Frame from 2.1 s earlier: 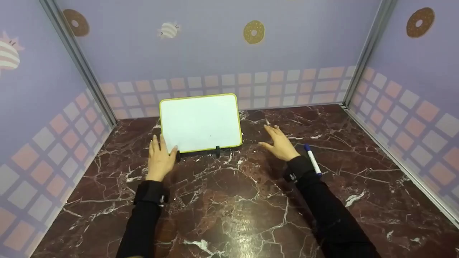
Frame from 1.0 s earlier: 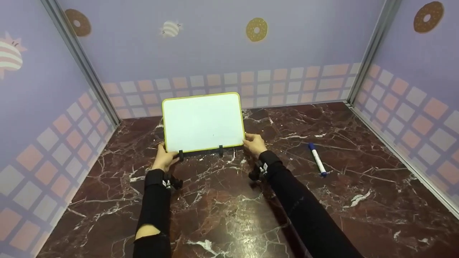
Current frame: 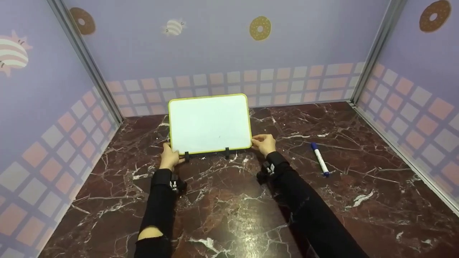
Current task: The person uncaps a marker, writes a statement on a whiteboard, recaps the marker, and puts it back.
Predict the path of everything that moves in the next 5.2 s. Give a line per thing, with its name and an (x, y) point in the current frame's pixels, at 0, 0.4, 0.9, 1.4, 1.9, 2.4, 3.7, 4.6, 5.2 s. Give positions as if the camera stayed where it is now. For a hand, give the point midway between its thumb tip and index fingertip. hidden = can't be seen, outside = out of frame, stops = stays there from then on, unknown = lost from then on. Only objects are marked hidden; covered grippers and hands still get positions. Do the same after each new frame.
yellow-framed whiteboard with stand: (210, 124) (219, 126) (235, 128) (249, 132) (253, 133) stops
white marker with blue end: (321, 161) (321, 161) (321, 161) hidden hidden hidden (320, 157) (319, 156) (310, 135)
blue marker cap: (314, 146) (314, 146) (314, 146) hidden hidden hidden (314, 147) (313, 145) (305, 121)
left hand: (173, 144) (181, 147) (196, 150) (211, 154) (214, 155) (206, 144) (193, 140) (192, 139) (198, 133)
right hand: (249, 136) (258, 139) (274, 142) (289, 147) (293, 148) (297, 142) (315, 150) (319, 152) (309, 136)

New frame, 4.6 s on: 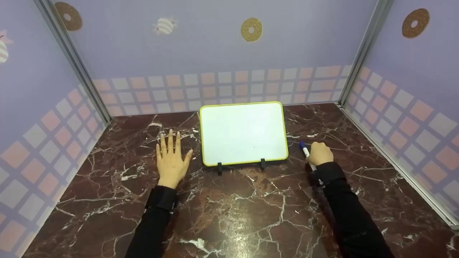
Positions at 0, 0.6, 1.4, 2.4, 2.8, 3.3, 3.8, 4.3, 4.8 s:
white marker with blue end: (308, 156) (300, 136) (255, 148) (250, 152) (251, 152) stops
blue marker cap: (302, 145) (295, 121) (242, 144) (236, 152) (236, 152) (226, 146) (195, 137) (178, 152) (173, 157)
left hand: (183, 139) (189, 132) (236, 141) (233, 150) (233, 149) (223, 143) (192, 135) (174, 151) (169, 155)
right hand: (308, 152) (299, 137) (259, 146) (253, 151) (253, 150) (259, 146) stops

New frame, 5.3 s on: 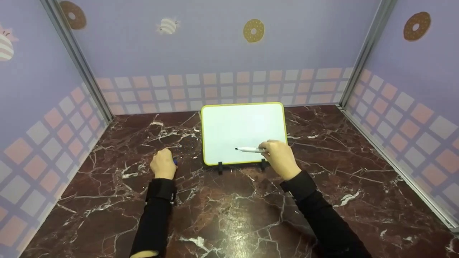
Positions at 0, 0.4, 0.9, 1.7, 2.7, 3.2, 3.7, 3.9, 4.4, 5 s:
white marker with blue end: (253, 150) (253, 150) (253, 151) (249, 157) (247, 153) (249, 148) (249, 150) (249, 150) (250, 146) (239, 140)
left hand: (170, 158) (173, 159) (203, 134) (240, 155) (234, 153) (233, 149) (235, 150) (235, 151) (220, 132) (200, 144)
right hand: (258, 149) (258, 149) (257, 150) (250, 154) (247, 147) (250, 142) (243, 145) (243, 146) (250, 140) (230, 134)

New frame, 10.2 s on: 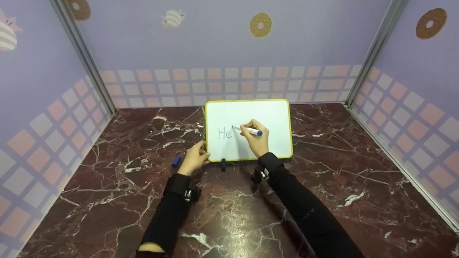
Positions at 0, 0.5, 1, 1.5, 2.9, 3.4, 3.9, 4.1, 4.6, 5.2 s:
white marker with blue end: (247, 130) (250, 135) (252, 128) (253, 134) (256, 134) (265, 132) (265, 132) (266, 133) (268, 132) (270, 130)
right hand: (239, 125) (243, 132) (244, 124) (246, 130) (250, 130) (261, 127) (260, 127) (261, 129) (263, 127) (266, 126)

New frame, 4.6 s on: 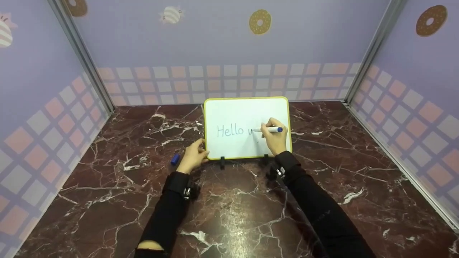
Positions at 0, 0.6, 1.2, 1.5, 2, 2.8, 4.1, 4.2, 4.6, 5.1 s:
white marker with blue end: (268, 130) (269, 128) (273, 129) (272, 131) (276, 128) (276, 130) (279, 130) (279, 130) (286, 128) (283, 129)
right hand: (262, 125) (265, 124) (268, 124) (267, 127) (272, 123) (273, 126) (275, 125) (276, 126) (282, 124) (280, 125)

